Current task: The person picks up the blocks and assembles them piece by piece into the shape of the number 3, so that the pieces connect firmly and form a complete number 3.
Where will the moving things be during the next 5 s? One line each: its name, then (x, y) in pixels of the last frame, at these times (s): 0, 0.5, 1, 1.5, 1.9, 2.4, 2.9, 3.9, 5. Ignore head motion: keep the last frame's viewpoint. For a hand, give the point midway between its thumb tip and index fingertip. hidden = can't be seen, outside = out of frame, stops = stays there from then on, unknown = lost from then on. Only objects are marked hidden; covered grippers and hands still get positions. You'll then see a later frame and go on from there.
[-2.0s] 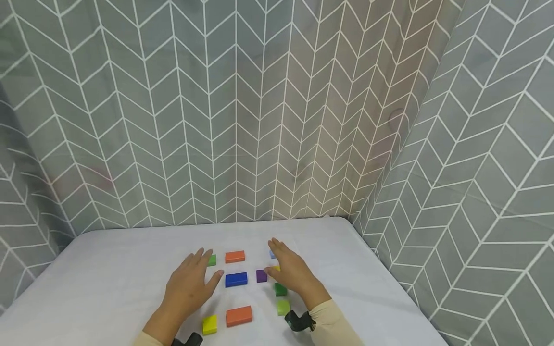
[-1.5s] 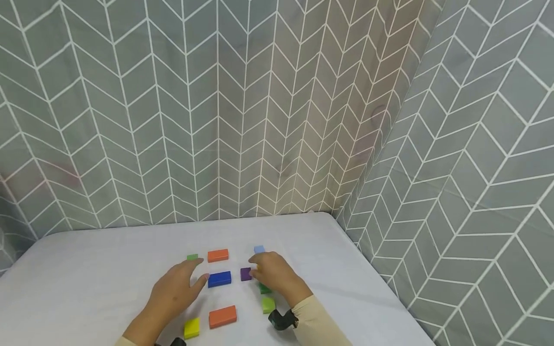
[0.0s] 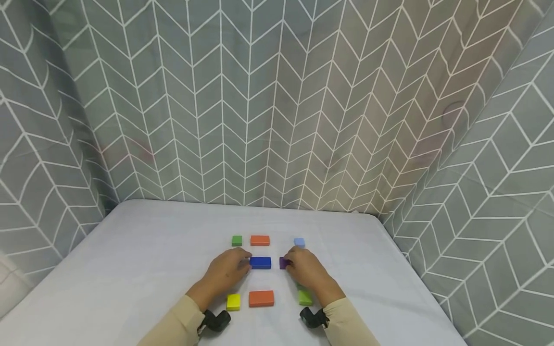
right hand: (284, 267) (283, 267) (281, 266) (281, 266) (280, 265) (279, 267) (278, 267) (278, 266) (297, 257)

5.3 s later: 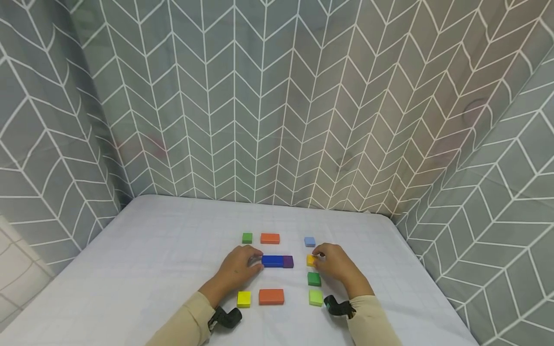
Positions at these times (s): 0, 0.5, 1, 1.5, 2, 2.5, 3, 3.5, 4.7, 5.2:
orange-yellow square block: (312, 260) (307, 257) (303, 256) (298, 254) (296, 252) stops
right hand: (311, 262) (307, 262) (304, 261) (298, 259) (296, 256) (292, 256) (292, 257) (291, 257) (311, 280) (313, 285)

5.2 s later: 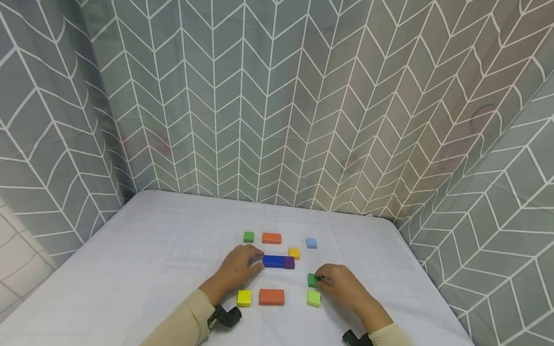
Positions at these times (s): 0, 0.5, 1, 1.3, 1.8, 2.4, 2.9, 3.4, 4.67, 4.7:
dark green square block: (313, 280) (312, 279) (309, 278) (306, 278) (301, 276) (297, 275) stops
right hand: (314, 286) (312, 283) (309, 281) (307, 280) (301, 279) (296, 278) (295, 277) (295, 276) (304, 287) (304, 289)

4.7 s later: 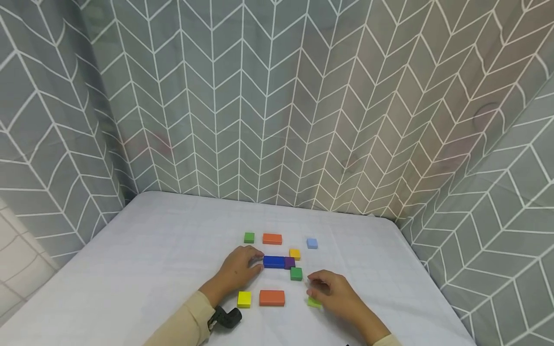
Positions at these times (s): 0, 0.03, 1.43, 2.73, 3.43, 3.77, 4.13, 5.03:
lime green square block: (315, 301) (315, 301) (308, 295) (298, 289) stops
right hand: (304, 288) (305, 290) (305, 301) (297, 295) stops

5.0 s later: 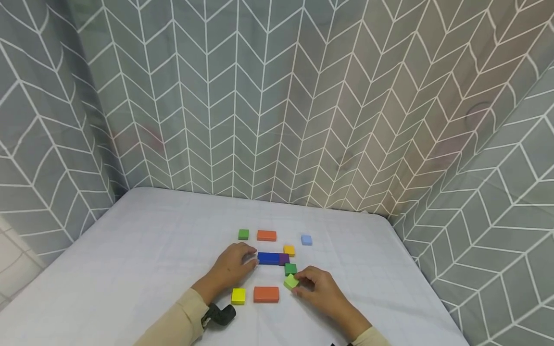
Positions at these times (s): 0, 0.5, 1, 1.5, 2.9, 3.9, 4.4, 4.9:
left hand: (255, 258) (263, 265) (271, 293) (269, 300) (278, 299) (278, 297) (258, 290) (236, 300)

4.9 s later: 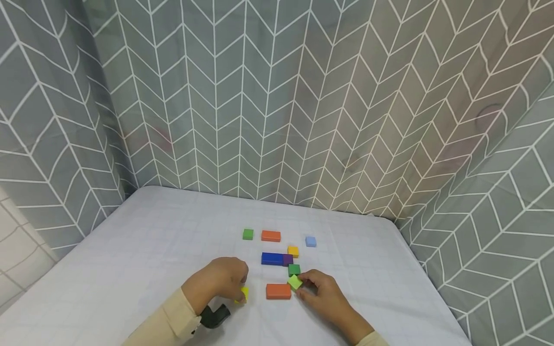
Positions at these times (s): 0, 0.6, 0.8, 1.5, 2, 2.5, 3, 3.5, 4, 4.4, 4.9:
bright yellow square block: (243, 293) (247, 289) (249, 288) (255, 287) (257, 287) stops
left hand: (239, 298) (244, 296) (246, 296) (253, 296) (255, 296) (256, 296) (258, 297) (258, 297) (260, 295) (267, 272) (266, 259)

